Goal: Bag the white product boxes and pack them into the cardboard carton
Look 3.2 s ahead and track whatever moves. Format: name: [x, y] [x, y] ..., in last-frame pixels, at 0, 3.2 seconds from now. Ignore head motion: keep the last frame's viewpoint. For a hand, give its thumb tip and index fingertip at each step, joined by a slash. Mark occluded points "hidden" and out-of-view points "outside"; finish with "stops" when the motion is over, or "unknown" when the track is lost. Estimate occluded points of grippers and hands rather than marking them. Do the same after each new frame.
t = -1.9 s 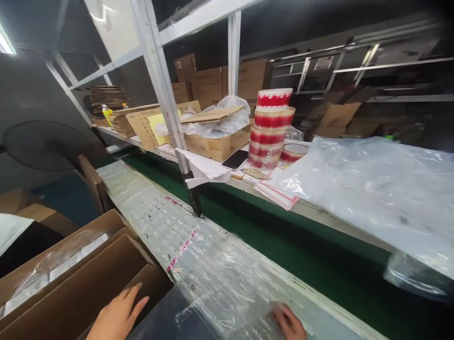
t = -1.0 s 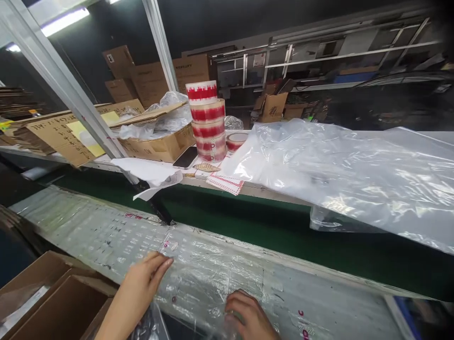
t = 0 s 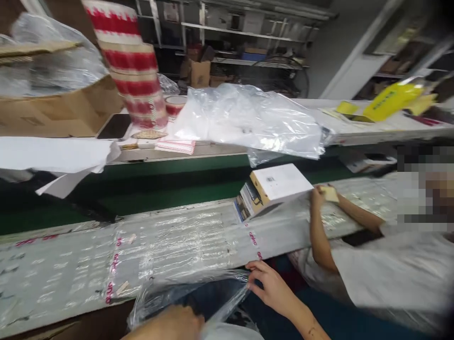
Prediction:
clear plastic bag: [193, 302] [173, 229]
white Thunder Trail Pro box: [273, 192] [185, 244]
right hand: [249, 282]/[248, 286] [171, 164]/[168, 175]

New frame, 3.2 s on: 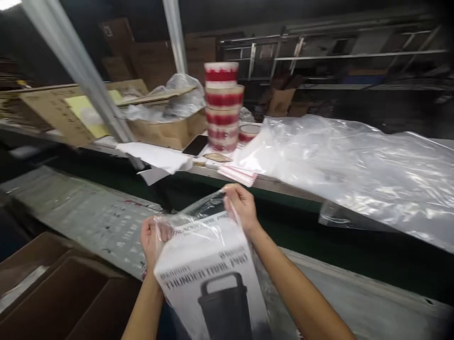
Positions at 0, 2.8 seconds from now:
open brown cardboard carton: [82, 304] outside
left hand: [147, 226]/[157, 230] outside

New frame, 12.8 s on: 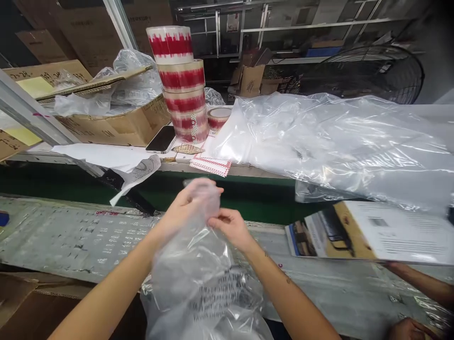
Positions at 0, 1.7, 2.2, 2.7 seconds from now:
clear plastic bag: [202, 274] [147, 256] [182, 267] [293, 301]
right hand: [209, 220]/[209, 219] [178, 276]/[172, 253] [216, 266]/[224, 260] [354, 272]/[340, 268]

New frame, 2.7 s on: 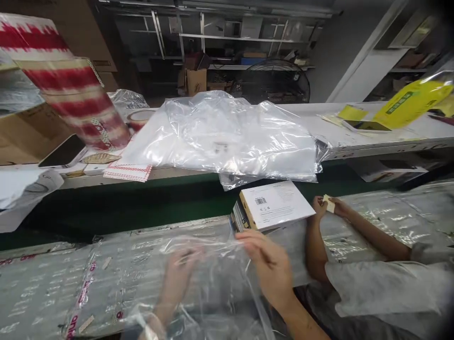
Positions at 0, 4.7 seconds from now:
clear plastic bag: [209, 291] [143, 306]
white Thunder Trail Pro box: [272, 209] [172, 296]
left hand: [203, 252]/[202, 254] outside
right hand: [247, 246]/[238, 246] [182, 244]/[177, 248]

